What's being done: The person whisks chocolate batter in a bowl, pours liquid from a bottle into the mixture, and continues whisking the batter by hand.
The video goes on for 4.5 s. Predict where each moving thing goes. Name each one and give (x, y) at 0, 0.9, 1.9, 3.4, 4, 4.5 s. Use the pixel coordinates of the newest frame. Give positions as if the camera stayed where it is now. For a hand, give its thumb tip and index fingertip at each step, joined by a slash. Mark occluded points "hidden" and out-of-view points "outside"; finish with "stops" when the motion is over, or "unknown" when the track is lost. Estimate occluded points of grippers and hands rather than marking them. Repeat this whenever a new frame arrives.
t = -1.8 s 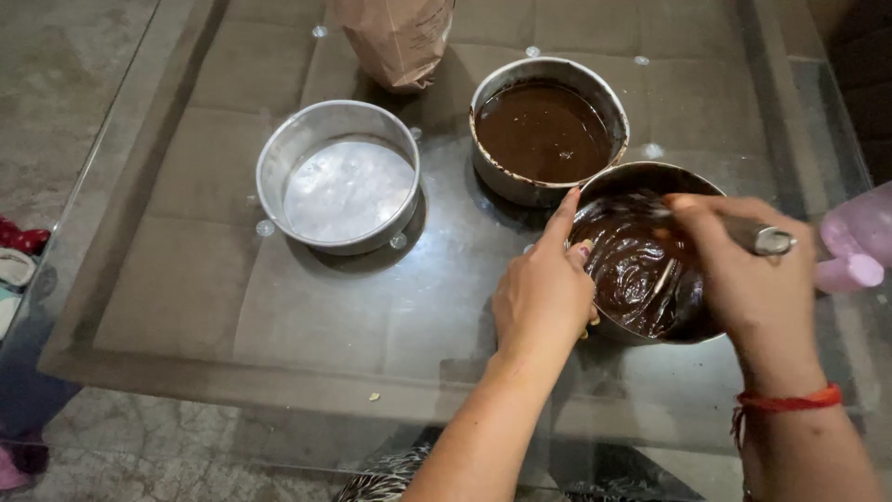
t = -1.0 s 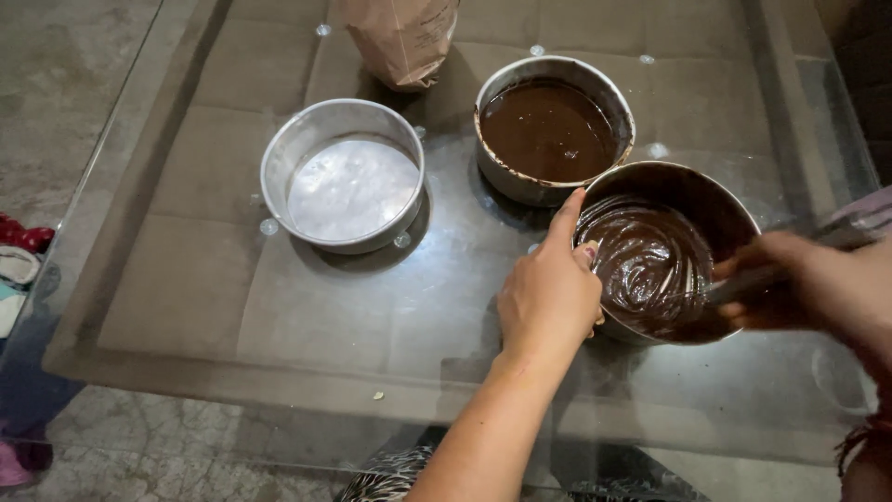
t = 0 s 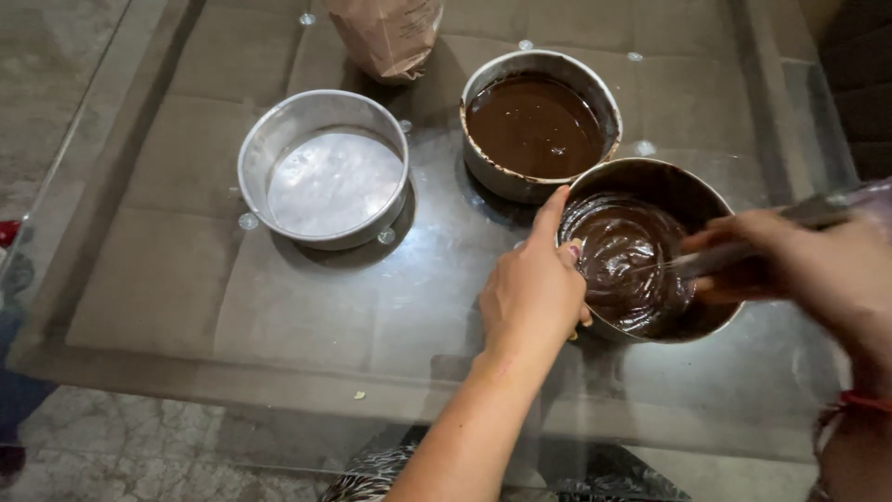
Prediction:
steel mixing bowl of chocolate batter: (651, 251) (649, 256) (675, 255) (658, 250) (657, 247) (648, 239)
metal whisk: (690, 264) (642, 219) (761, 209) (680, 217) (727, 190) (706, 222)
left hand: (567, 249)/(562, 189) (570, 253)/(563, 198) (598, 250)/(607, 175) (550, 242)/(585, 160) (545, 235)/(573, 156) (542, 235)/(565, 152)
right hand: (732, 220)/(700, 237) (668, 201)/(650, 203) (824, 181)/(766, 193) (717, 215)/(696, 195) (773, 204)/(743, 196) (754, 214)/(727, 209)

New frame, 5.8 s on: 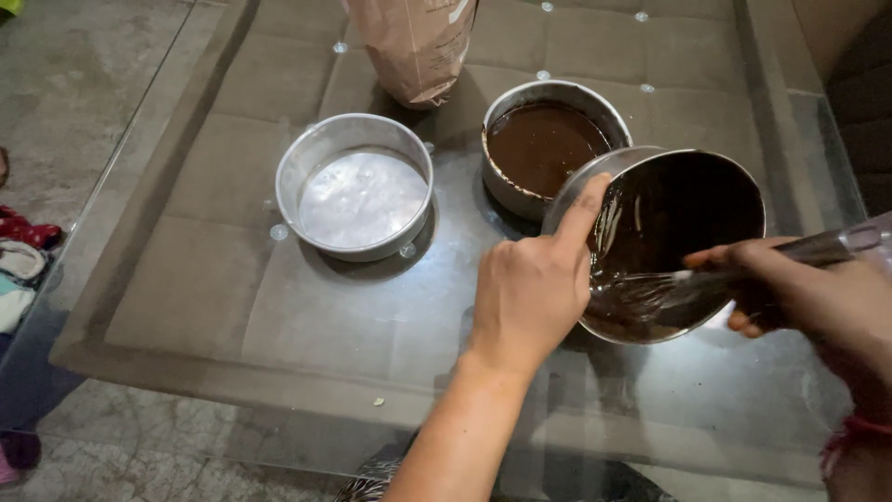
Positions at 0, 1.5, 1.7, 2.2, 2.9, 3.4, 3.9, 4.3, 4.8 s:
steel mixing bowl of chocolate batter: (663, 245) (669, 248) (666, 247) (667, 245) (660, 236) (655, 231) (642, 227) stops
metal whisk: (701, 280) (698, 250) (713, 210) (699, 261) (768, 201) (667, 259) (764, 206) (790, 196) (755, 203)
left hand: (584, 244)/(604, 170) (575, 245)/(606, 171) (576, 243)/(610, 170) (570, 243)/(597, 169) (582, 232)/(594, 165) (577, 240)/(590, 165) (560, 235)/(565, 164) (551, 227)/(559, 163) (555, 228)/(568, 162)
right hand: (738, 243)/(710, 258) (748, 234)/(711, 235) (768, 206)/(731, 200) (747, 231)/(721, 233) (808, 201)/(778, 188) (712, 234)/(668, 252) (853, 212)/(800, 211) (885, 196)/(826, 193) (887, 177)/(820, 175)

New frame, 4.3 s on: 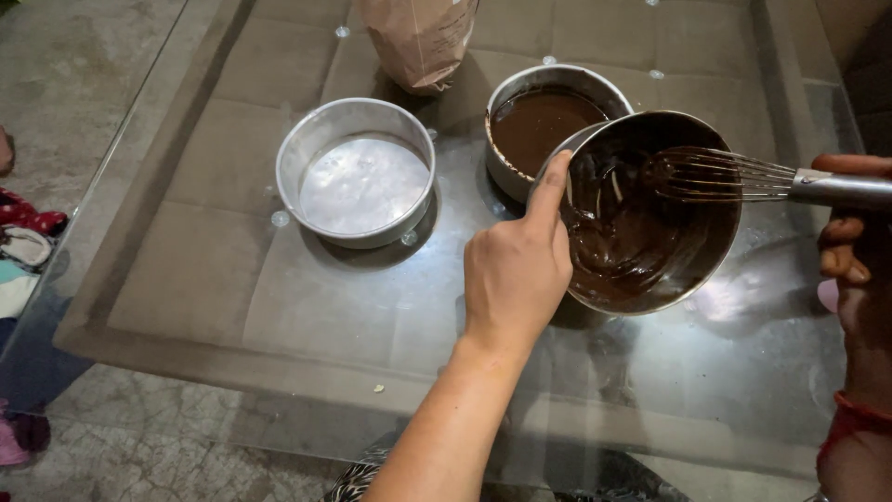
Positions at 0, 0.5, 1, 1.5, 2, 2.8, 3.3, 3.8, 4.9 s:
steel mixing bowl of chocolate batter: (645, 213) (651, 214) (665, 223) (661, 224) (664, 224) (676, 254) (667, 266) (658, 261) (661, 256)
metal whisk: (800, 185) (764, 192) (662, 226) (732, 180) (658, 239) (732, 260) (660, 229) (672, 215) (659, 253)
left hand: (553, 216)/(563, 150) (558, 217)/(572, 148) (572, 229)/(598, 150) (572, 223)/(604, 149) (573, 223)/(597, 148) (594, 233)/(603, 183) (580, 241)/(593, 199) (581, 243)/(585, 205) (590, 233)/(592, 188)
right hand: outside/(838, 183) outside/(832, 163) (700, 211)/(668, 203) (770, 176)/(747, 161) (700, 214)/(673, 222) (744, 224)/(748, 244) (700, 203)/(676, 211) (689, 203)/(685, 209) (689, 224)/(660, 235)

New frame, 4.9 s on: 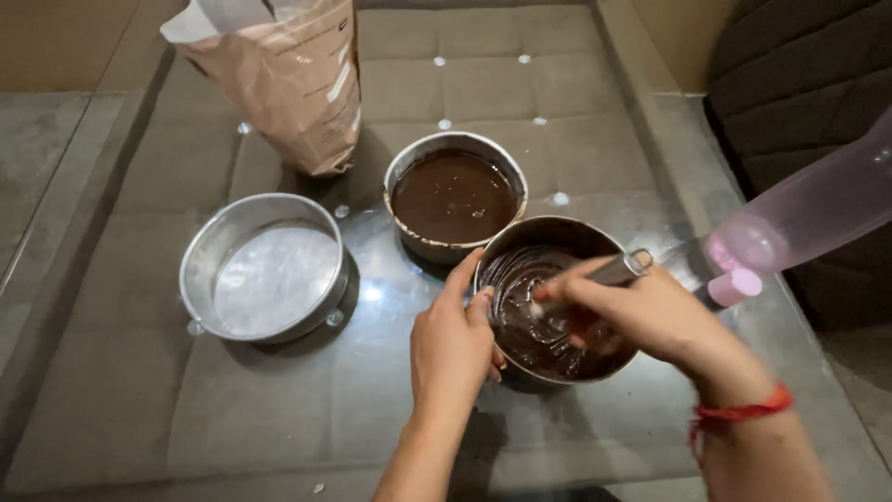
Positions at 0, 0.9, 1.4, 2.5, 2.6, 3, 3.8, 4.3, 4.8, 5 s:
metal whisk: (555, 298) (552, 262) (557, 256) (629, 278) (620, 304) (563, 247) (572, 289) (551, 278) (571, 294) (642, 257)
right hand: (571, 269)/(552, 280) (572, 248)/(558, 252) (568, 246)/(552, 249) (634, 254)/(655, 276) (615, 272)/(631, 303) (569, 242)/(554, 237) (577, 288)/(569, 300) (570, 258)/(563, 262) (582, 274)/(569, 278) (648, 252)/(648, 263)

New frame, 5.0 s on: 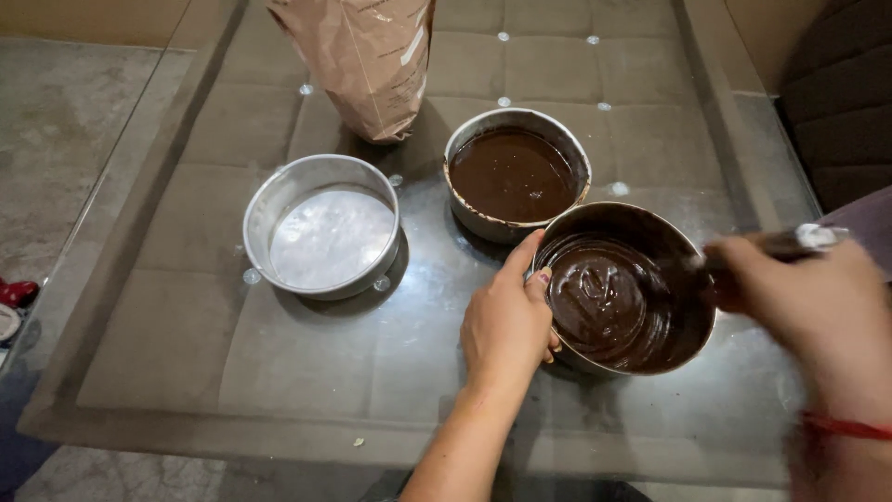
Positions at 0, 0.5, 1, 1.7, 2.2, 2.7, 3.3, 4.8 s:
metal whisk: (704, 262) (691, 251) (685, 246) (595, 268) (688, 258) (614, 250) (613, 269) (628, 282)
left hand: (545, 273)/(544, 235) (544, 272)/(543, 233) (543, 271)/(543, 231) (540, 273)/(538, 231) (544, 276)/(539, 235) (544, 274)/(529, 250) (544, 277)/(545, 232) (543, 276)/(541, 232)
right hand: (712, 257)/(710, 269) (703, 240)/(705, 251) (690, 234)/(696, 244) (606, 264)/(590, 263) (686, 250)/(684, 255) (619, 236)/(601, 235) (628, 251)/(611, 258) (644, 255)/(628, 273)

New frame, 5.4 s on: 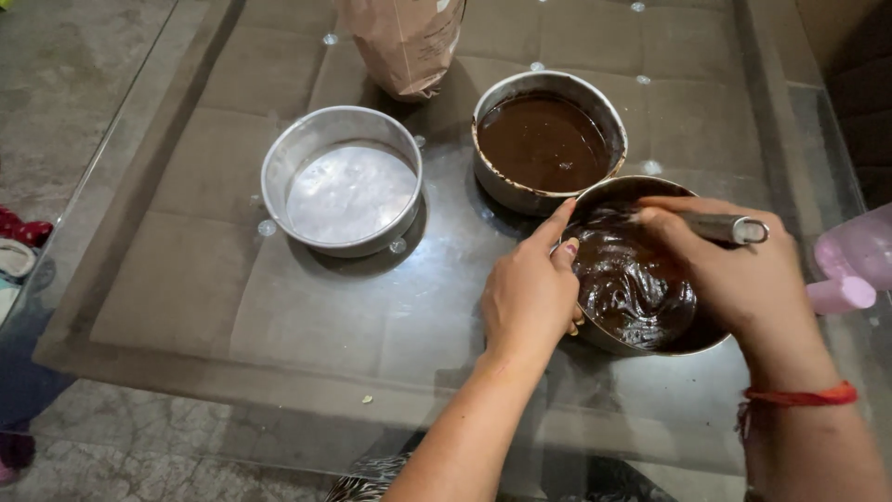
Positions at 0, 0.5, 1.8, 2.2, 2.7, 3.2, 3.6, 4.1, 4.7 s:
steel mixing bowl of chocolate batter: (649, 266) (655, 267) (659, 267) (667, 268) (706, 258) (650, 113) (618, 100) (627, 121) (588, 95)
metal whisk: (652, 219) (666, 218) (747, 282) (726, 222) (773, 215) (772, 129) (683, 133) (607, 143) (621, 179)
left hand: (569, 246)/(569, 200) (577, 250)/(581, 205) (582, 250)/(575, 207) (597, 236)/(556, 227) (661, 230)/(623, 172) (530, 68)/(485, 77) (517, 104)/(485, 77) (531, 115)/(504, 58) (491, 102)/(468, 52)
right hand: (655, 217)/(651, 208) (669, 213)/(663, 207) (769, 250)/(768, 274) (773, 195)/(739, 216) (865, 199)/(792, 223) outside/(833, 131) (715, 193)/(715, 122) (627, 206)/(632, 131) (656, 247)/(651, 188)

